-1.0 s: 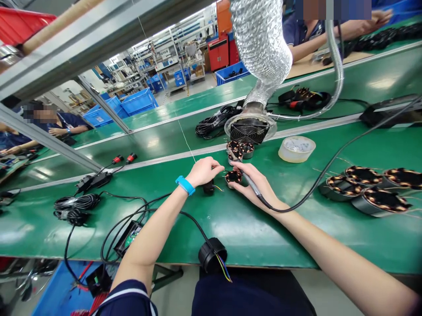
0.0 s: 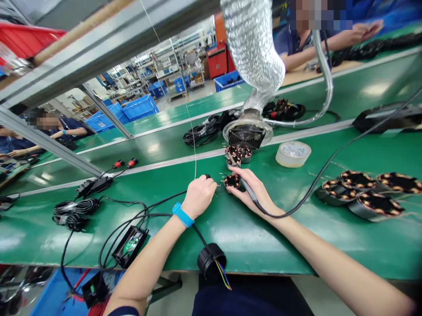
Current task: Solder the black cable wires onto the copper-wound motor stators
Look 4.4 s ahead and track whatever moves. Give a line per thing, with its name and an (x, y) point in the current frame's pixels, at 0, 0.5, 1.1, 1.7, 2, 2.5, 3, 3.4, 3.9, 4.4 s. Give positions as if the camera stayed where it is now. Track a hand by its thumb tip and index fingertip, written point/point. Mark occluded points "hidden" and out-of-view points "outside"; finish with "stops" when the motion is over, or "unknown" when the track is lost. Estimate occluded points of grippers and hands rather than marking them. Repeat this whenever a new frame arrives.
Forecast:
grey soldering iron: (249, 189) (245, 186) (234, 182) (238, 183) (239, 182) (240, 183) (240, 184) (229, 193) (237, 183) (237, 184)
copper-wound motor stator: (232, 183) (227, 182) (225, 180) hidden hidden hidden hidden (219, 185) (222, 183) (225, 181)
black round cap with cable and wires: (207, 180) (201, 174) (209, 190) (210, 192) (209, 188) (214, 192) (211, 189) (210, 190) (211, 187) (210, 185)
left hand: (215, 186)/(212, 191) (208, 176)/(208, 179) (212, 180)/(216, 185) (213, 179)/(215, 184) (212, 180)/(214, 181) (214, 182)/(215, 184) (213, 175)/(216, 180) (214, 176)/(218, 183) (218, 178)/(219, 182) (216, 174)/(219, 179)
right hand: (230, 185)/(229, 168) (226, 184)/(225, 168) (214, 177)/(214, 165) (215, 178)/(220, 165) (213, 178)/(222, 165) (215, 179)/(223, 165) (217, 178)/(222, 164) (211, 185)/(209, 172) (225, 173)/(220, 163) (223, 172)/(218, 162)

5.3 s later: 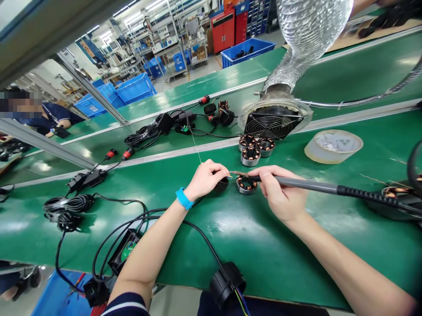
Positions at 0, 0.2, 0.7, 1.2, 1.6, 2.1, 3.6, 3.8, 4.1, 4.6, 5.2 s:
grey soldering iron: (300, 183) (301, 183) (308, 180) (312, 181) (267, 184) (263, 187) (301, 181) (315, 193) (310, 196) (318, 189) (314, 188)
left hand: (229, 171)/(230, 180) (229, 171)/(229, 179) (229, 171)/(230, 179) (228, 171)/(230, 179) (230, 173)/(231, 182) (234, 176)/(232, 183) (237, 176)/(231, 182) stops
right hand: (261, 170)/(249, 176) (261, 170)/(249, 175) (270, 166)/(259, 172) (271, 166)/(259, 171) (243, 171)/(236, 159) (243, 174)/(232, 162) (265, 163)/(255, 166) (274, 170)/(257, 179) (268, 174)/(254, 182) (279, 168)/(261, 175) (279, 166)/(261, 174)

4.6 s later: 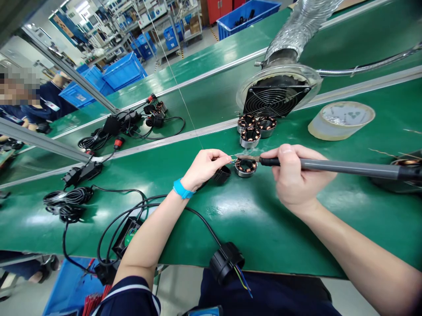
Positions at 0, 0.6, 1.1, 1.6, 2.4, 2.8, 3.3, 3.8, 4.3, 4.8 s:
grey soldering iron: (323, 165) (319, 165) (270, 170) (261, 178) (263, 178) (269, 169) (304, 179) (314, 191) (319, 187) (326, 187)
right hand: (281, 146)/(260, 155) (280, 143)/(261, 154) (244, 157)/(239, 141) (243, 160)/(230, 147) (243, 165)/(235, 152) (242, 163)/(244, 146) (268, 154)/(256, 153) (272, 166)/(252, 172) (281, 162)/(256, 169) (285, 161)/(258, 168)

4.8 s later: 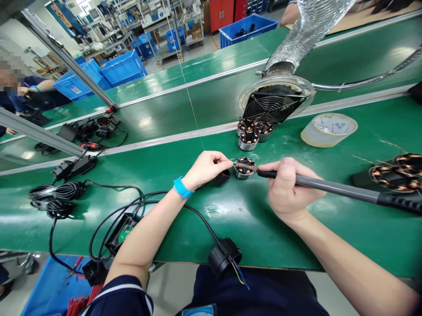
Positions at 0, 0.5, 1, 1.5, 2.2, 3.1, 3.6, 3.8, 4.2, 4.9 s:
grey soldering iron: (320, 184) (319, 184) (321, 181) (302, 180) (264, 175) (284, 178) (282, 175) stops
copper-wound motor stator: (244, 168) (244, 168) (244, 168) (244, 168) (244, 166) (261, 168) (260, 169) (258, 168) stops
left hand: (234, 163)/(230, 170) (234, 163)/(230, 170) (235, 162)/(228, 169) (236, 162)/(229, 169) (234, 161)/(225, 168) (238, 146)/(240, 140) (254, 168)/(236, 169) (247, 169)/(236, 169) (245, 171)/(232, 173) (242, 172)/(232, 175)
right hand: (284, 160)/(258, 166) (283, 160)/(258, 167) (291, 155)/(262, 163) (274, 156)/(256, 157) (239, 173)/(236, 151) (255, 173)/(261, 148) (255, 172)/(259, 148) stops

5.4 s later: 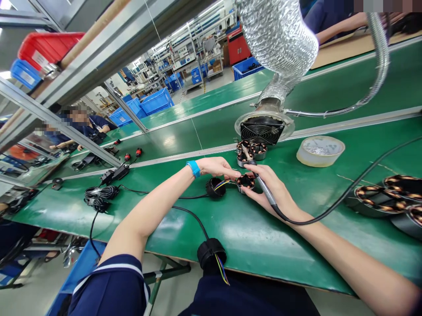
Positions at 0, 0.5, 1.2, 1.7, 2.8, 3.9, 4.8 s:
grey soldering iron: (265, 189) (262, 185) (258, 184) (265, 189) (267, 189) (266, 190) (250, 194)
black round cap with cable and wires: (216, 188) (220, 188) (220, 190) (216, 189) hidden (216, 192) (218, 200)
left hand: (245, 179)/(233, 181) (244, 182)/(230, 181) (240, 181)/(225, 182) (229, 186)/(224, 182) (234, 187)/(227, 188) (231, 187)/(226, 187) (234, 192)/(226, 196)
right hand: (245, 184)/(246, 165) (242, 185)/(244, 162) (236, 187)/(240, 162) (245, 184)/(244, 165) (243, 186)/(244, 166) (245, 185)/(244, 167) (237, 186)/(228, 173)

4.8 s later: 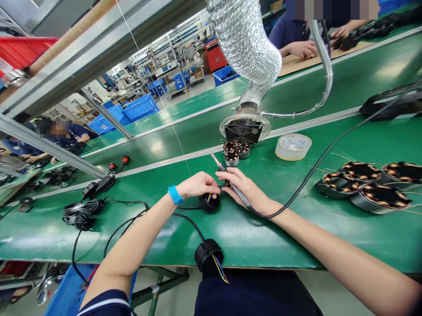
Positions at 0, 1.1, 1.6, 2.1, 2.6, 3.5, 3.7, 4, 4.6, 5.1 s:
grey soldering iron: (238, 192) (238, 173) (255, 207) (246, 195) (239, 199) (240, 208) (240, 209) (237, 205) (237, 195) (263, 192)
copper-wound motor stator: (228, 184) (191, 157) stops
copper-wound motor stator: (231, 155) (233, 165) (232, 196) (229, 192) (226, 196) (224, 195) (224, 195) (224, 196) (227, 193) (225, 192)
black round cap with cable and wires: (210, 202) (184, 167) stops
black round cap with cable and wires: (208, 256) (208, 256) (204, 217) (205, 196) (208, 203) (210, 218) (206, 217) (207, 216) (207, 197) (207, 194)
left hand: (224, 192)/(216, 197) (209, 215)/(209, 227) (212, 229)/(209, 229) (212, 193)/(214, 194) (216, 197)/(218, 202) (219, 199)/(215, 202) (219, 201)/(214, 202) (222, 202)/(214, 206) (216, 187)/(215, 192) (215, 181)/(214, 186)
right hand: (225, 186)/(217, 174) (231, 169)/(224, 157) (233, 198)/(230, 183) (226, 197)/(227, 178) (215, 192)/(214, 178) (221, 196)/(217, 187) (220, 198)/(217, 185) (218, 193)/(212, 182) (219, 188)/(216, 176) (238, 181)/(232, 183)

